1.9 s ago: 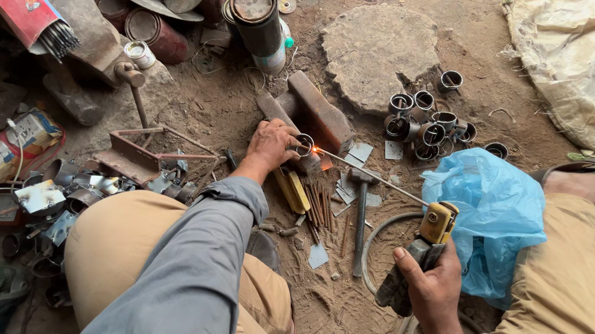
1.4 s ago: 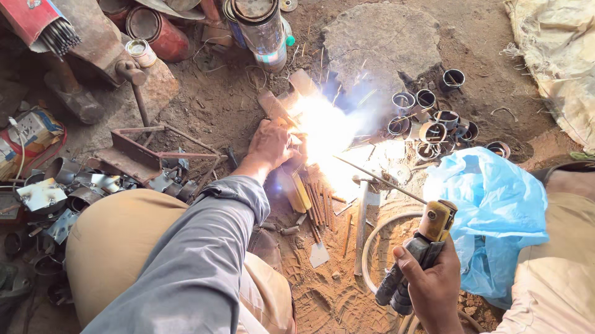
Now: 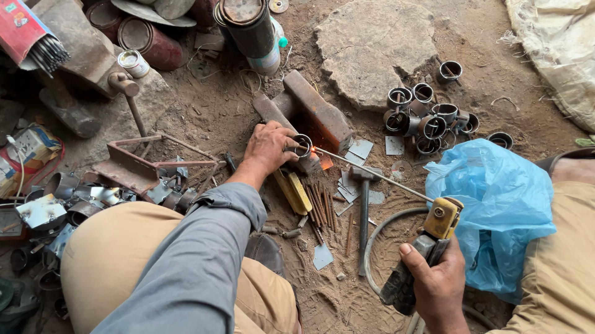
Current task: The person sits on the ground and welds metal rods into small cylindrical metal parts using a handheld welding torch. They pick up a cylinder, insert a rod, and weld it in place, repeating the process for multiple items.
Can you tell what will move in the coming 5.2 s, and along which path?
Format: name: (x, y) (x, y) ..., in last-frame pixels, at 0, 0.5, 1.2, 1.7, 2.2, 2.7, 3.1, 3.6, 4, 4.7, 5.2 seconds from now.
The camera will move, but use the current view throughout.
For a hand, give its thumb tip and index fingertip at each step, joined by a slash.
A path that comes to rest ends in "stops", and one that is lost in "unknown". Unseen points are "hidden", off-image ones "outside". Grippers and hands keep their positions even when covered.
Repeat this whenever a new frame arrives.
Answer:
yellow and black welding electrode holder: (430, 243) (429, 243) (438, 248) (428, 247) (425, 246) (452, 249) (454, 245) (455, 245) stops
left hand: (296, 161)/(297, 146) (295, 158)/(300, 143) (294, 160)/(294, 147) (293, 160)/(292, 139) (294, 160)/(291, 136) (294, 160)/(291, 133) (293, 160)/(291, 134) (294, 161)/(292, 133) (293, 165)/(299, 131) (303, 152)/(283, 139) (283, 136)/(277, 140)
right hand: (406, 246)/(419, 238) (404, 247)/(417, 240) (411, 250)/(425, 242) (402, 250)/(417, 242) (399, 252)/(414, 240) (424, 245)/(443, 234) (428, 245)/(444, 233) (429, 245)/(445, 233) (432, 245)/(446, 232) stops

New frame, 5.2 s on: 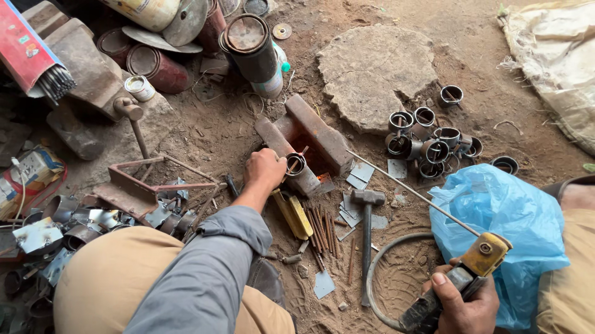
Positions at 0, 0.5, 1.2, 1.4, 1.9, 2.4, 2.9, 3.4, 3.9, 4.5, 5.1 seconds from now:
yellow and black welding electrode holder: (466, 275) (462, 272) (434, 271) (435, 269) (442, 264) (437, 264) (431, 263) (429, 263) (436, 262) (428, 262) (442, 261)
left hand: (284, 159)/(279, 162) (295, 168)/(296, 173) (298, 173)/(297, 170) (297, 179)/(296, 176) (302, 172)/(300, 185) (300, 168)/(303, 176) (305, 194)/(300, 177) (305, 196)/(297, 171) (302, 200)/(297, 176) (299, 201)/(296, 203) (302, 200)/(296, 173)
right hand: (440, 274)/(456, 261) (434, 272)/(452, 259) (407, 276)/(424, 262) (407, 273)/(424, 262) (417, 267)/(433, 252) (412, 267)/(429, 253) (405, 267)/(420, 256) (403, 268)/(417, 258) (410, 266)/(423, 259) (405, 268)/(417, 256) (415, 265)/(430, 254)

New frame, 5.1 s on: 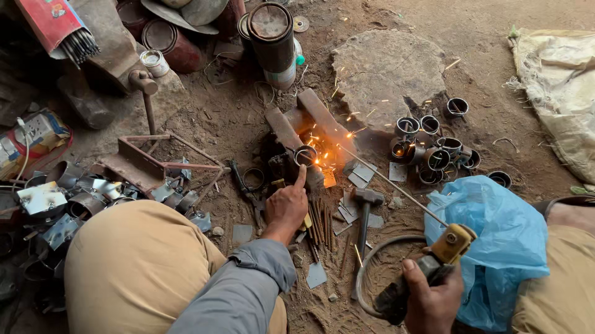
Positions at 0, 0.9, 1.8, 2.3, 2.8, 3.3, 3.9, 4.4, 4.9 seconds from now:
yellow and black welding electrode holder: (435, 263) (419, 259) (422, 260) (420, 260) (417, 259) (440, 261) (454, 268) (420, 261) (413, 259)
left hand: (304, 193)/(301, 165) (302, 193)/(296, 169) (304, 193)/(299, 167) (305, 192)/(300, 165) (299, 198)/(297, 176) (304, 192)/(300, 165) (301, 175)/(299, 170) (299, 171)/(296, 170) (300, 171)/(294, 172)
right hand: (409, 264)/(424, 255) (397, 263)/(409, 252) (398, 262)/(412, 257) (394, 263)/(410, 257) (392, 263)/(407, 256) (416, 260)/(434, 251) (428, 268)/(446, 256) (396, 263)/(409, 259) (389, 262)/(403, 255)

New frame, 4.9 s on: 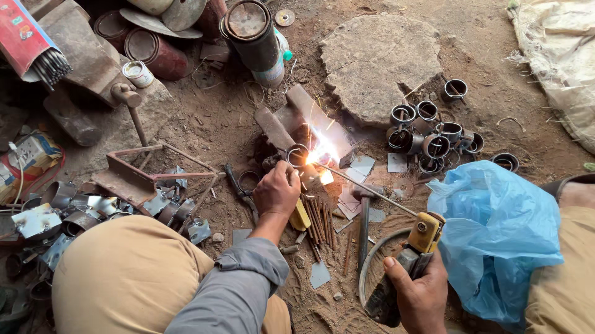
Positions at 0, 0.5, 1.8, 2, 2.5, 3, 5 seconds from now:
yellow and black welding electrode holder: (415, 254) (444, 253) (493, 271) (535, 284) (479, 275) (439, 293) hidden
metal ring with cross rod: (297, 156) (297, 156) (365, 134) (417, 128) stops
left hand: (294, 171)/(288, 173) (294, 171)/(287, 174) (359, 139)/(357, 141) (395, 99)/(401, 100) (186, 164)/(177, 139) (172, 260)/(172, 239) (201, 318)/(171, 315)
right hand: (390, 259)/(404, 250) (416, 253)/(433, 245) (463, 264)/(486, 254) (504, 275)/(533, 269) (450, 271)/(470, 262) (433, 277)/(428, 282) unknown

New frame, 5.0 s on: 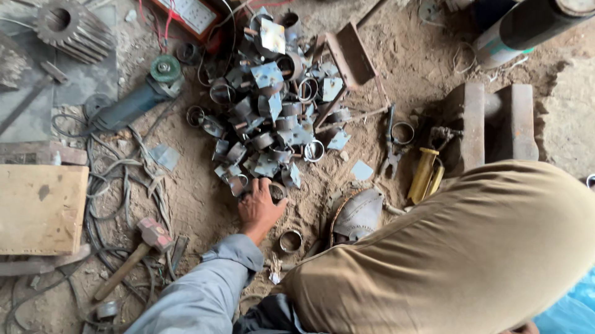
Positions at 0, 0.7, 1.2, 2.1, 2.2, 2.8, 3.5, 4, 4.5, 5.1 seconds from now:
drilled metal ring: (274, 192) (259, 167) (343, 180) outside outside (568, 203) (568, 220) (577, 225) (580, 226) outside
short rusty metal rod: hidden hidden hidden hidden hidden hidden (580, 281) (553, 271) (529, 262) (542, 266)
left hand: (287, 201)/(266, 181) (268, 171)/(259, 159) unknown

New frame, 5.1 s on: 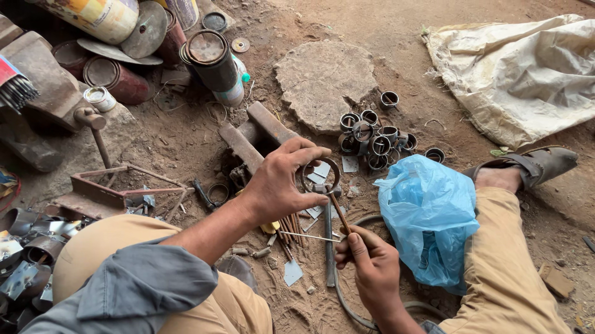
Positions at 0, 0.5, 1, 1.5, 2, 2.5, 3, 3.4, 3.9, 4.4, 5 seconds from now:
drilled metal ring: (320, 175) (318, 175) (319, 182) (328, 177) (312, 184) (314, 186) (323, 191) (321, 192) (317, 184) (323, 188) (323, 189)
short rusty metal rod: (339, 213) (337, 215) (341, 218) (348, 214) (329, 224) (330, 224) (326, 228) (322, 230) (359, 211) (352, 216) (350, 217)
left hand: (327, 202)/(329, 153) (326, 203)/(328, 154) (322, 208)/(327, 159) (332, 212)/(331, 147) (323, 164)/(320, 172) (325, 176)/(324, 181) (313, 159)/(332, 178) (307, 160)/(332, 179) (298, 151)/(323, 171) (309, 155)/(330, 187) (319, 160)/(329, 187)
right hand: (352, 238)/(342, 229) (347, 241)/(333, 232) (351, 240)/(341, 237) (358, 237)/(343, 233) (334, 250)/(320, 246) (339, 249)/(327, 252) (335, 247)/(315, 249) (329, 256)/(317, 263) (356, 241)/(344, 236) (357, 240)/(357, 231) (358, 237)/(360, 225)

